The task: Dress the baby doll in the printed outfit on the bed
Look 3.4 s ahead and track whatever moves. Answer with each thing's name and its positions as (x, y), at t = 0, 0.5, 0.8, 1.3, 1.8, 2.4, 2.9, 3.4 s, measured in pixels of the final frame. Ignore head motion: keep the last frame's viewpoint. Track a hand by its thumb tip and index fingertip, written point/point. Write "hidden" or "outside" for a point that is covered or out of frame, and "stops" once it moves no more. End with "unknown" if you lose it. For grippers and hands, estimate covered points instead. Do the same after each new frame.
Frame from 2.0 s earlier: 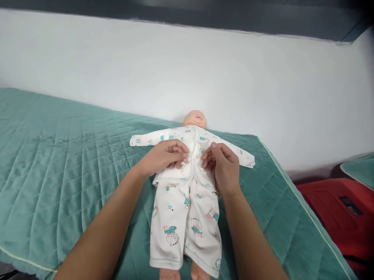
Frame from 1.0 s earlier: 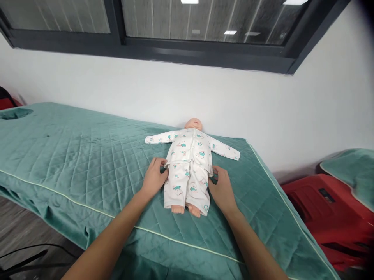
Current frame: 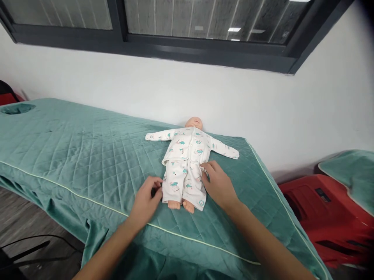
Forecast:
left hand: (161, 187)/(164, 182) (165, 199)/(168, 195) (156, 201)/(160, 197) (177, 210)/(187, 200) (182, 200)/(187, 198) (159, 176)/(162, 169) (153, 140)/(153, 131) (147, 141)/(148, 135)
right hand: (206, 171)/(201, 167) (181, 203)/(177, 199) (179, 205)/(175, 207) (203, 216)/(200, 201) (206, 203)/(204, 206) (213, 194)/(212, 190) (228, 158)/(235, 151) (229, 158)/(239, 154)

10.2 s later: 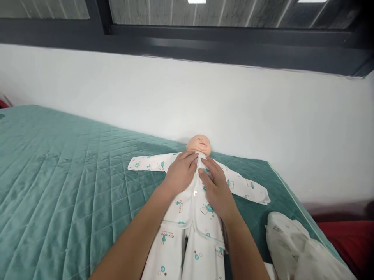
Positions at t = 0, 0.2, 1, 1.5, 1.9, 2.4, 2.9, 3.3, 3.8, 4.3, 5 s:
white printed baby shirt: (195, 191) (195, 189) (195, 188) (194, 191) (194, 191) (193, 190) (192, 194) (193, 191) (194, 190) (193, 192) (229, 200)
left hand: (196, 159)/(200, 154) (196, 159)/(200, 154) (195, 162)/(203, 155) (199, 168)/(202, 175) (199, 172)/(203, 173) (203, 171)/(197, 179) (194, 195)/(196, 197) (194, 198)/(199, 195) (195, 197)/(197, 195) (193, 199)/(194, 195) (164, 160)/(162, 161)
right hand: (201, 169)/(201, 159) (200, 168)/(201, 158) (198, 169)/(197, 159) (206, 176)/(205, 173) (204, 185)/(199, 175) (203, 185)/(203, 176) (197, 195)/(202, 173) (197, 194)/(201, 173) (197, 194)/(201, 173) (198, 195)/(195, 191) (240, 180)/(231, 179)

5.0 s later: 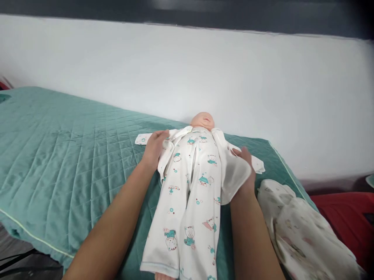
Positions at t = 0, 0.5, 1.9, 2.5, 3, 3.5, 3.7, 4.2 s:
white printed baby shirt: (229, 165) (231, 162) (164, 150) (165, 150) (163, 151) (166, 152) (170, 156) (173, 158)
baby doll: (195, 162) (195, 162) (195, 162) (195, 162) (195, 162) (194, 160) (198, 162) (203, 164)
left hand: (170, 131)/(168, 134) (156, 136)/(157, 134) (163, 131)/(162, 134) (162, 133)/(162, 132) (162, 132)/(164, 132) (161, 131)/(162, 133) (157, 131)/(158, 132) (155, 135)/(155, 133)

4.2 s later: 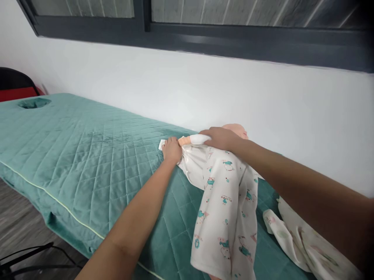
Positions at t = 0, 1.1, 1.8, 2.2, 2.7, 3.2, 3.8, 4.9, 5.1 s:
white printed baby shirt: (193, 165) (250, 181) (243, 176) (246, 179) (244, 178) (241, 181) (239, 177) (256, 175) (256, 175)
baby doll: (230, 171) (218, 171) (218, 170) (210, 161) (202, 156) (200, 155) (198, 151) (210, 161) (210, 161)
left hand: (178, 143)/(177, 141) (191, 149)/(189, 144) (196, 149)/(198, 139) (250, 166)/(247, 161) (239, 161)/(242, 155) (245, 163)/(246, 158) (242, 151)/(243, 148) (204, 144)/(203, 139) (205, 142)/(205, 137)
right hand: (205, 141)/(198, 136) (255, 164)/(248, 153) (260, 162)/(253, 162) (259, 162)/(253, 160) (264, 165)/(256, 159) (262, 165)/(254, 158) (261, 162)/(257, 158) (234, 155)/(230, 153) (233, 152)/(230, 152)

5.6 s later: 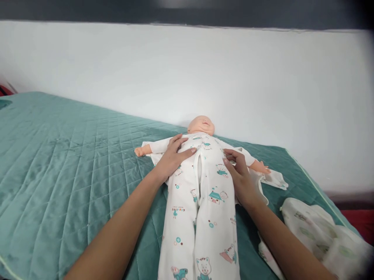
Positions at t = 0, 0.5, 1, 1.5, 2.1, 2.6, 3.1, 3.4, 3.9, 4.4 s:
white printed baby pants: (199, 204) (199, 205) (200, 210) (201, 214) (202, 221) (208, 266) outside outside outside outside
left hand: (195, 148)/(192, 139) (195, 152)/(192, 147) (194, 153)/(193, 155) (193, 157)/(196, 158) (194, 160)/(196, 163) (182, 166)/(178, 170) (171, 193)/(172, 186) (170, 191)/(172, 184) (175, 178)/(180, 170) (169, 191)/(171, 181)
right hand: (225, 158)/(225, 151) (220, 161)/(221, 148) (219, 162)/(221, 149) (208, 175)/(214, 153) (209, 174)/(219, 174) (212, 175)/(220, 180) (221, 181)/(223, 188) (223, 200)/(230, 205) (224, 205)/(228, 193) (221, 201)/(231, 201)

